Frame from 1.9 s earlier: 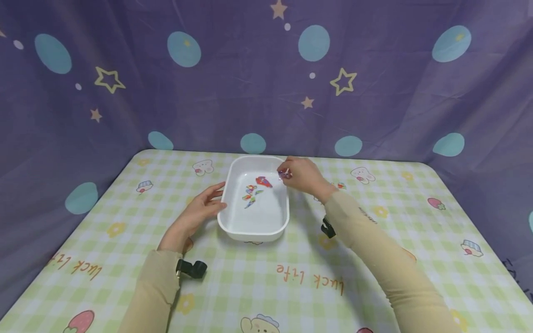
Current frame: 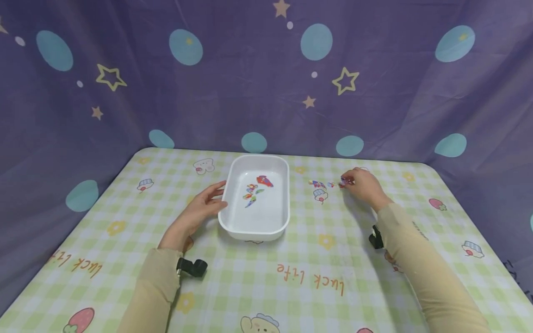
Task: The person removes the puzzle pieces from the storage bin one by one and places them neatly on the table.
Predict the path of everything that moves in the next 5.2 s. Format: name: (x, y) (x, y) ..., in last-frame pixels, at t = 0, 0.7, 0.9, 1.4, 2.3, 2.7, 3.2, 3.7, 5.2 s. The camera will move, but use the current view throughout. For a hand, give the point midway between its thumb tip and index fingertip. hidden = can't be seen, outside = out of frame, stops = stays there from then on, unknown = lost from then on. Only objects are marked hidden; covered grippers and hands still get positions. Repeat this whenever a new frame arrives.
right hand: (338, 181) (345, 185) (346, 185) (345, 184) (298, 176) (275, 176) (251, 192) (245, 201) (245, 201)

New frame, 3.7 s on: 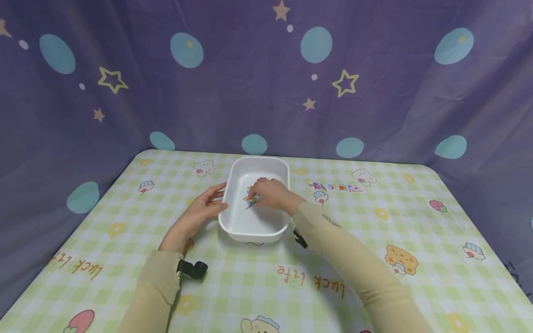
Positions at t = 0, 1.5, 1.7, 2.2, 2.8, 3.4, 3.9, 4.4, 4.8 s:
long blue-green puzzle piece: (251, 203) (248, 204) (249, 199) (264, 186) (297, 177) (321, 180) (341, 181) (360, 184) (367, 187)
right hand: (246, 203) (245, 203) (245, 200) (260, 186) (291, 177) (317, 180) (337, 181) (355, 183) (363, 187)

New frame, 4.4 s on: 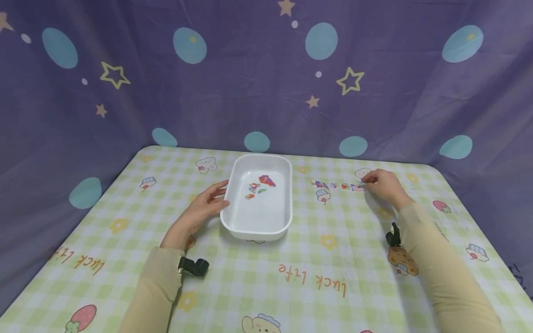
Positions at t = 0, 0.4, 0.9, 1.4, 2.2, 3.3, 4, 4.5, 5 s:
right hand: (358, 182) (365, 186) (367, 187) (349, 177) (299, 171) (255, 177) (260, 183) stops

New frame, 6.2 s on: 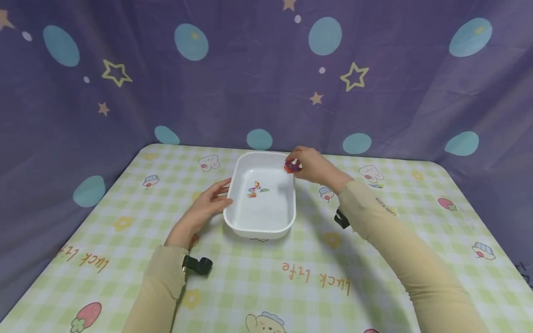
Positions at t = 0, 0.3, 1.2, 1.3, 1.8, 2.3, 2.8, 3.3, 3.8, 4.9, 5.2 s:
large red puzzle piece: (292, 167) (304, 170) (320, 190) (320, 191) stops
right hand: (284, 168) (296, 171) (312, 191) (313, 191) (313, 192) (303, 182) (278, 174) (259, 185) (258, 190) (261, 189) (264, 185)

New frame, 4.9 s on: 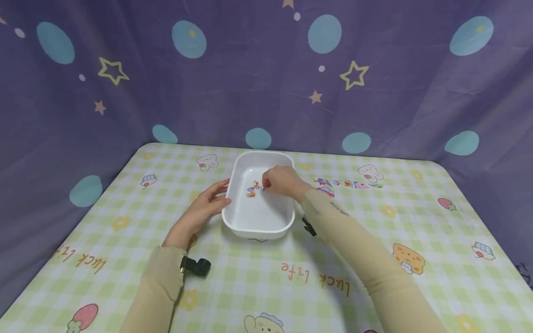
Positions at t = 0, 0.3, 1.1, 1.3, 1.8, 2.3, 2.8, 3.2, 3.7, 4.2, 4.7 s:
small green puzzle piece: (265, 188) (269, 184) (304, 176) (316, 178) (337, 188) (341, 193) (342, 194) hidden hidden hidden (343, 193)
right hand: (260, 189) (263, 185) (298, 176) (309, 179) (329, 187) (334, 192) (334, 192) (325, 185) (295, 179) (279, 180) (253, 191)

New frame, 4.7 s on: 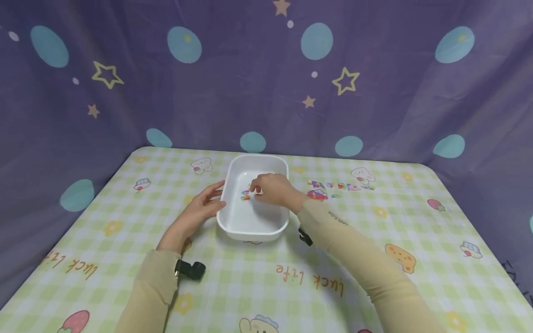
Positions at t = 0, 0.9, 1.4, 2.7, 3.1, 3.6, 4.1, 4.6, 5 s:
small orange puzzle piece: (246, 198) (247, 201) (249, 199) (284, 177) (304, 177) (324, 180) (340, 188) (348, 193) (349, 193)
right hand: (248, 194) (242, 204) (243, 201) (274, 179) (293, 178) (313, 183) (329, 189) (339, 195) (339, 195)

